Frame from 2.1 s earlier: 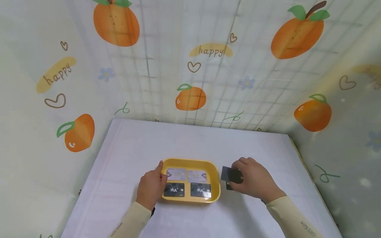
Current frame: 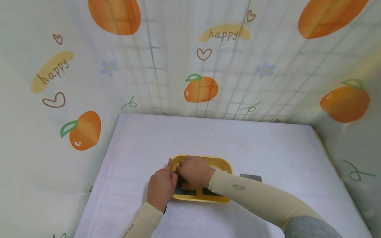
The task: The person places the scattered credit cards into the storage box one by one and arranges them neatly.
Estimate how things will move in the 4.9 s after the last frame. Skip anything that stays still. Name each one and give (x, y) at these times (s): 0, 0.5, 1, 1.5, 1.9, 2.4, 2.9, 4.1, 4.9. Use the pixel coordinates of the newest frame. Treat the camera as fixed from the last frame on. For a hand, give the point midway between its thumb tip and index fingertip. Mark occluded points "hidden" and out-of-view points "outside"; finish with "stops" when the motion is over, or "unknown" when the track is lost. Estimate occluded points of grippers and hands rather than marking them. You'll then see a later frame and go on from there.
black VIP card: (251, 178) (251, 178) (251, 178) (251, 178) (253, 182) (253, 183) (254, 185) (225, 163) (205, 176)
right hand: (195, 177) (207, 165) (249, 162) (263, 178) (263, 179) (263, 182) (264, 185) (238, 164) (220, 175)

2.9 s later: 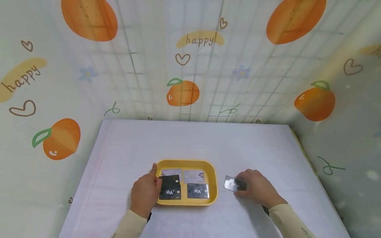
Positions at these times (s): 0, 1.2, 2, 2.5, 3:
black VIP card: (235, 184) (204, 165) (187, 177) stops
right hand: (246, 184) (219, 165) (203, 176) stops

